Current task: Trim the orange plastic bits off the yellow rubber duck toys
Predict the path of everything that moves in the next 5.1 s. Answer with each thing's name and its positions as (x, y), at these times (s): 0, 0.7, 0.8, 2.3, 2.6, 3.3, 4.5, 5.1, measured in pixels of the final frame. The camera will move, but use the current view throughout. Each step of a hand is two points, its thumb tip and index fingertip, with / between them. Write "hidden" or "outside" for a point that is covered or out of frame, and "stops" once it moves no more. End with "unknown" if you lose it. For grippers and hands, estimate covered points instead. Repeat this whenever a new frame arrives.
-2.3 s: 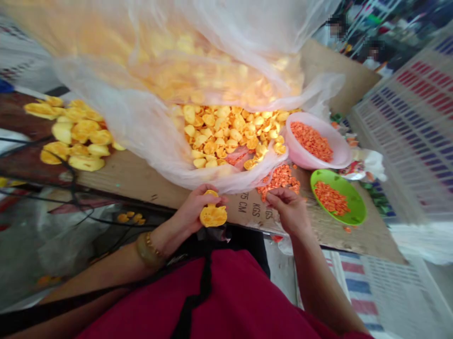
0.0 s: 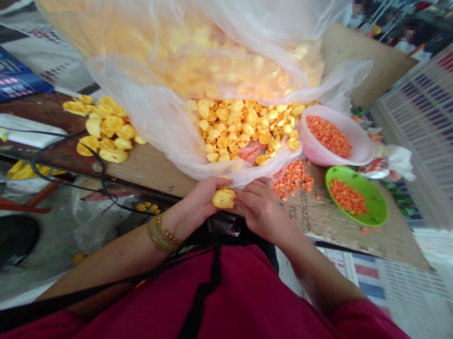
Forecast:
yellow plastic duck shell: (224, 198) (224, 197) (223, 196) (225, 198) (231, 202) (229, 194) (221, 192) (187, 188)
right hand: (238, 199)/(235, 206) (238, 196)/(232, 203) (237, 196)/(230, 201) (238, 206)/(237, 208) (239, 211)/(237, 211) (281, 186)/(281, 189) (237, 198)/(235, 207) (229, 175)/(224, 181)

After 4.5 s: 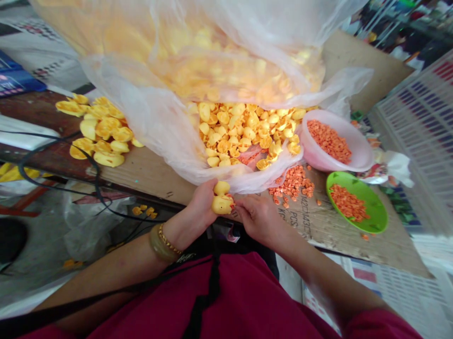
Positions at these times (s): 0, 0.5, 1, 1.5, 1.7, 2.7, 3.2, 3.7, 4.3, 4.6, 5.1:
yellow plastic duck shell: (222, 201) (188, 197) hidden hidden hidden hidden hidden hidden hidden hidden hidden
yellow plastic duck shell: hidden hidden hidden hidden (243, 157) (224, 202) (221, 206) (217, 211) (244, 205) (243, 208) (242, 234)
left hand: (224, 185)/(231, 181) (199, 178)/(200, 189) (166, 210)/(155, 221) (236, 147)/(238, 138) (243, 152)/(243, 148) (229, 185)/(230, 199) unknown
right hand: (239, 208)/(237, 216) (231, 182)/(226, 189) (233, 162)/(235, 165) (258, 148)/(253, 151) (262, 167)/(257, 166) unknown

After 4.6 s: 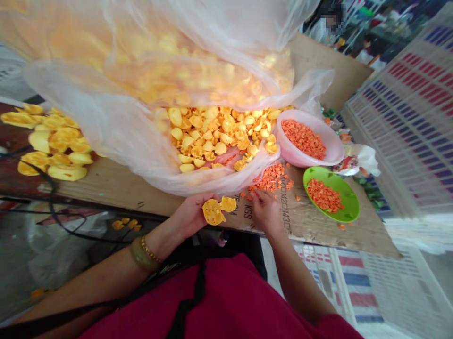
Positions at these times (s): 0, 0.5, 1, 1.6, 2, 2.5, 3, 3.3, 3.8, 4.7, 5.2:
yellow plastic duck shell: (217, 210) (217, 237) (194, 218) (199, 229) (206, 232) (206, 230) (202, 227) (202, 225) (206, 217) (199, 224) (199, 227)
small orange plastic piece: hidden hidden hidden (227, 216) (218, 227) (217, 229) hidden hidden hidden hidden hidden
left hand: (219, 197)/(220, 200) (232, 231)/(228, 215) (203, 202)/(209, 202) (201, 201)/(209, 203) (212, 208)/(216, 210) (216, 210)/(212, 212) (215, 209)/(210, 210) (223, 206)/(212, 209) (218, 196)/(215, 199) (207, 202)/(210, 210) (208, 203)/(209, 212)
right hand: (252, 195)/(248, 194) (225, 217)/(220, 221) (267, 202)/(265, 203) (227, 219)/(228, 216) (219, 225)/(218, 224) (225, 234)/(212, 232) (219, 233)/(212, 239) (218, 244)/(217, 243) (264, 199)/(261, 204) (211, 227)/(210, 235) (218, 234)/(208, 238)

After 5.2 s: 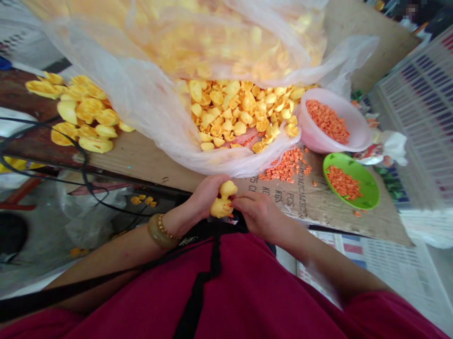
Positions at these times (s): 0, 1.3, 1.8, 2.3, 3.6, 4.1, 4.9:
yellow plastic duck shell: hidden hidden hidden (231, 148) (224, 193) (222, 197) (218, 200)
right hand: (241, 209)/(231, 213) (240, 210)/(231, 211) (242, 131)/(239, 136) (241, 146)/(232, 146) (263, 190)/(261, 193) (257, 185)/(256, 187) (237, 202)/(229, 207)

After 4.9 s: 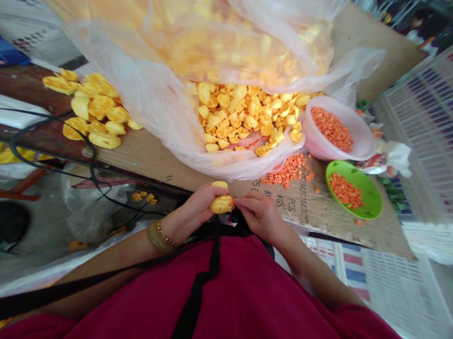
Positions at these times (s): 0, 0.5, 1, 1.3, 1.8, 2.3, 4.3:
yellow plastic duck shell: (221, 201) (221, 202) (227, 197) (222, 196) (231, 198) (229, 197) hidden
right hand: (239, 204)/(231, 209) (234, 207)/(226, 208) (238, 217)/(235, 212) (274, 187)/(270, 193) (274, 182)/(272, 182) (247, 195)/(239, 197) (267, 150)/(267, 144)

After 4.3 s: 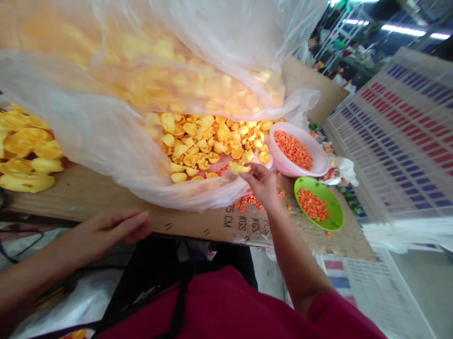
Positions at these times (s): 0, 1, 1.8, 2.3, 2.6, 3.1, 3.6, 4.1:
yellow plastic duck shell: (239, 169) (201, 228) (195, 216) (198, 215) (197, 220) (195, 224) stops
small orange plastic piece: hidden hidden (222, 202) (207, 221) (206, 223) (203, 230) hidden hidden
right hand: (235, 177)/(236, 170) (221, 220)/(221, 217) (225, 203)/(224, 202) (214, 223)/(207, 225) (213, 228)/(206, 233) (209, 231)/(202, 238) (216, 241)/(213, 239) (247, 205)/(243, 214)

